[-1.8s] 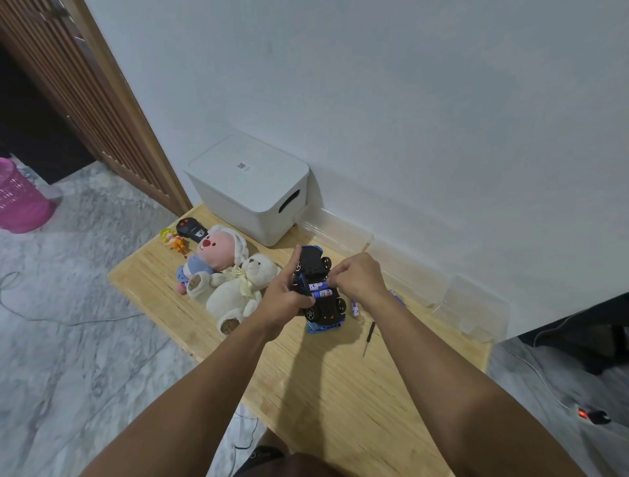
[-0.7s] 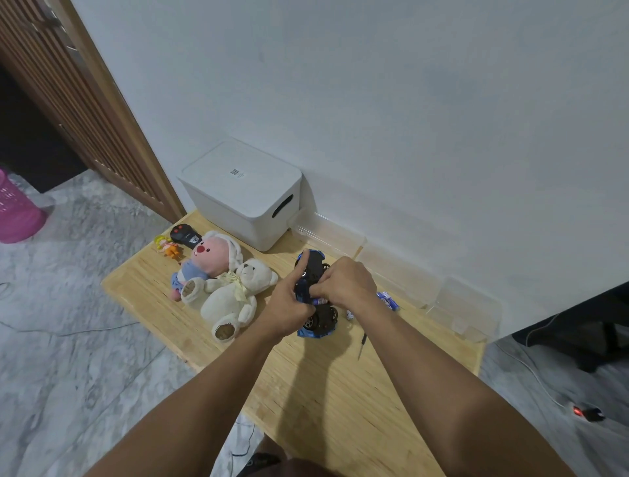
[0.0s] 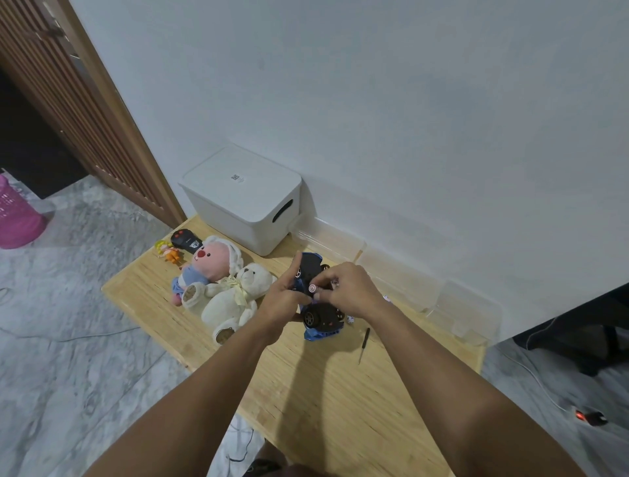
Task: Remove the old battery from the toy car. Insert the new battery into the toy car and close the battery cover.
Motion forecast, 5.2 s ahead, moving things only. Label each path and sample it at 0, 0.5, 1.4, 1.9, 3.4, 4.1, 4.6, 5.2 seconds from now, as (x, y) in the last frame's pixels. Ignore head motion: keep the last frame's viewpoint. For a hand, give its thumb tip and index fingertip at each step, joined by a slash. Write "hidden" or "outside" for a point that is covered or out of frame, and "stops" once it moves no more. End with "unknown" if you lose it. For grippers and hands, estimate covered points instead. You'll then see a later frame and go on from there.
bunch of blue and white batteries: (316, 289) (319, 290) (325, 291) (347, 290) hidden hidden (455, 354) (481, 326)
left hand: (305, 302)/(303, 251) (298, 275)/(292, 243) (303, 282)/(295, 248) (304, 283)/(295, 248) (329, 312)/(311, 280) (338, 315)/(323, 295) (424, 322)/(428, 305) (451, 310)/(456, 276)
right hand: (313, 294)/(309, 287) (334, 279)/(327, 285) (332, 278)/(325, 279) (343, 273)/(336, 271) (370, 315)/(367, 315) (410, 324)/(408, 322) (454, 336)/(457, 334) (498, 322)/(500, 321)

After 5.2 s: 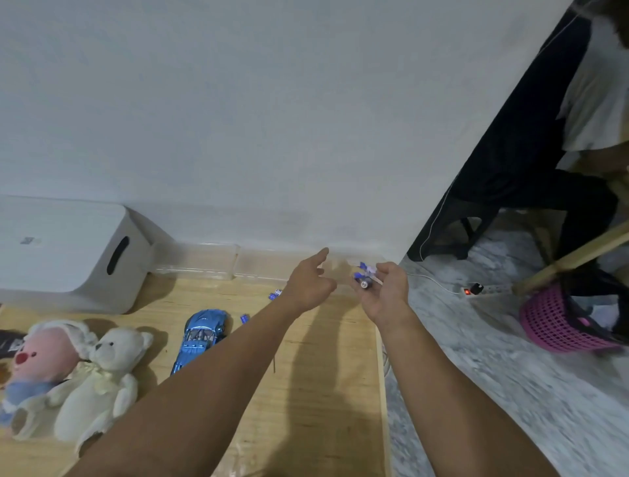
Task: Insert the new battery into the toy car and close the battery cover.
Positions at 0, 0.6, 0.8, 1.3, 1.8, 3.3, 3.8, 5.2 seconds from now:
blue toy car: (200, 339) (200, 339) (200, 339) (200, 339) (200, 339) (166, 323) (159, 300) (175, 281)
bunch of blue and white batteries: (367, 276) (354, 273) stops
blue and white AA battery: (245, 319) (245, 319) (245, 319) (245, 319) (245, 319) (202, 290) (170, 278) (170, 268)
small clear plastic box with lid: (352, 268) (350, 272) (352, 272) (351, 270) (350, 268) (337, 278) stops
left hand: (330, 282)/(325, 246) (324, 301)/(325, 270) (322, 306)/(327, 274) (311, 308)/(329, 271) (295, 305)/(301, 288) (156, 322)/(176, 315) (140, 295)/(161, 283) (146, 282)/(146, 254)
right hand: (372, 271)/(372, 270) (368, 279)/(375, 268) (361, 287)/(366, 274) (349, 293)/(364, 275) (343, 297)/(347, 281) (209, 289)/(208, 289) (180, 278)/(174, 270) (193, 269)/(183, 260)

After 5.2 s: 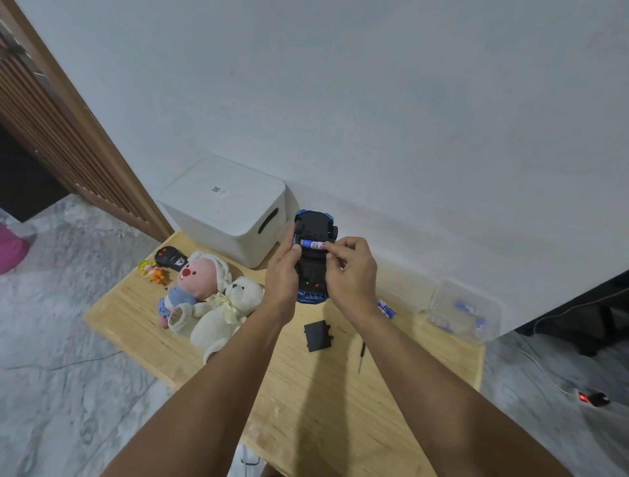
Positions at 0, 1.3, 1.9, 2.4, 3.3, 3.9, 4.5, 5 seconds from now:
blue toy car: (313, 257) (319, 261) (309, 264) (314, 270) stops
blue and white AA battery: (313, 245) (317, 248) (307, 252) (313, 258) (315, 255) (311, 258) (316, 257) (317, 262)
blue and white AA battery: (386, 308) (376, 306) (371, 292) (343, 252) (320, 264) (316, 264) (317, 265) (318, 270)
left hand: (297, 249)/(302, 226) (302, 255)/(303, 231) (291, 266)/(294, 236) (297, 281)/(299, 243) (300, 274)/(305, 238) (300, 274)/(305, 240) (301, 256)/(300, 235) (305, 260)/(300, 239)
right hand: (332, 252)/(327, 242) (394, 315)/(381, 307) (370, 293)/(372, 295) (342, 253)/(347, 239) (323, 267)/(322, 257) (320, 264)/(314, 261) (326, 263)/(337, 249) (327, 258)/(339, 256)

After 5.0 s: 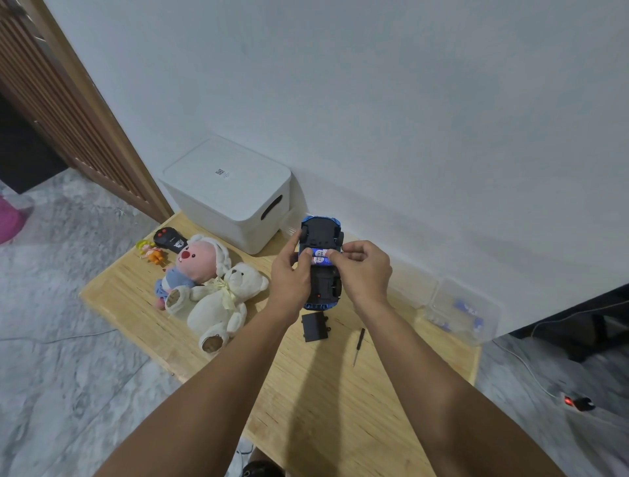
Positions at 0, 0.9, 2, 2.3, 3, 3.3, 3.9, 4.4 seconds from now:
blue toy car: (320, 263) (315, 271) (317, 267) (319, 268) (318, 273) (302, 288) (289, 294) (277, 292)
blue and white AA battery: (320, 253) (315, 260) (317, 255) (318, 257) (318, 262) (301, 276) (289, 282) (277, 280)
blue and white AA battery: (321, 261) (315, 268) (317, 263) (320, 265) (320, 270) (303, 283) (289, 289) (277, 288)
blue and white AA battery: hidden (376, 305) (319, 270) (322, 273) (321, 277) (304, 290) (289, 296) (277, 294)
left hand: (308, 249)/(304, 228) (299, 277)/(303, 242) (306, 272)/(310, 234) (313, 270)/(311, 232) (311, 271)/(309, 238) (294, 284)/(293, 256) (276, 286)/(276, 264) (265, 291)/(273, 262)
right hand: (331, 249)/(343, 248) (385, 310)/(378, 300) (333, 269)/(332, 265) (331, 270)/(331, 267) (327, 276)/(339, 269) (357, 299)/(360, 295) (307, 332)/(332, 321) (306, 333)/(323, 316)

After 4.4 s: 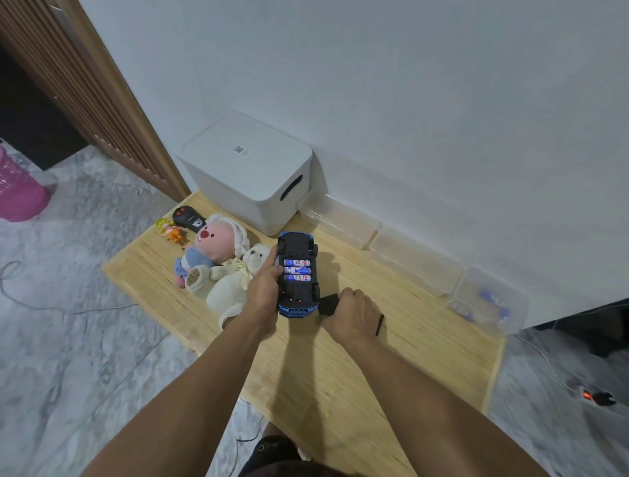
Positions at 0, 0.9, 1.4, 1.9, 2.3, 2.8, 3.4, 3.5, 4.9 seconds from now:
blue toy car: (297, 274) (317, 267) (319, 264) (320, 264) (318, 266) (321, 266) (320, 264) (319, 264) (320, 285)
black battery cover: (328, 305) (321, 257) (323, 257) (322, 260) (320, 261) (322, 260) (324, 258) (323, 258) (323, 283)
left hand: (284, 274)/(293, 244) (298, 270)/(306, 235) (300, 269)/(308, 232) (308, 246)/(307, 227) (301, 247)/(307, 231) (303, 253)/(312, 230) (304, 248)/(308, 229) (303, 247)/(308, 229) (321, 275)/(312, 256)
right hand: (324, 316)/(341, 301) (330, 256)/(326, 242) (332, 254)/(328, 239) (327, 253)/(323, 236) (330, 256)/(328, 237) (333, 258)/(328, 238) (338, 254)/(333, 236) (338, 254)/(333, 237) (375, 316)/(390, 317)

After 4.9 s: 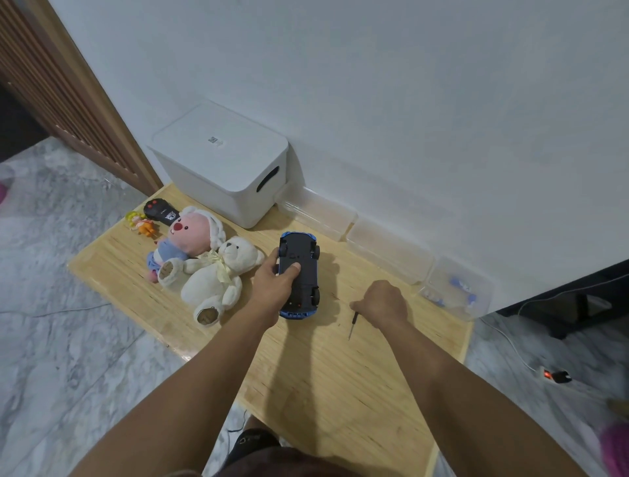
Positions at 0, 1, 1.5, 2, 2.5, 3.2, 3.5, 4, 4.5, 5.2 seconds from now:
blue toy car: (298, 275) (296, 289) (295, 289) (300, 288) (306, 289) stops
black battery cover: (300, 272) (298, 286) (297, 285) (302, 284) (307, 285) (306, 284) (308, 283) stops
small black screwdriver: (354, 320) hidden hidden (342, 281) hidden hidden hidden hidden hidden (349, 265)
left hand: (298, 265)/(290, 247) (295, 278)/(281, 261) (293, 278)/(283, 260) (299, 278)/(296, 257) (308, 278)/(314, 258) (306, 275)/(313, 257) (308, 275)/(315, 256) (309, 277)/(315, 259) (308, 276)/(315, 259) (306, 273)/(293, 247)
right hand: (352, 304)/(366, 305) (347, 319)/(341, 324) (343, 318)/(336, 320) (332, 275)/(329, 278) (319, 266)/(319, 268) (320, 271)/(316, 266) (321, 269)/(319, 270) (322, 265)/(321, 268) (322, 274)/(317, 269) (342, 265)/(334, 249)

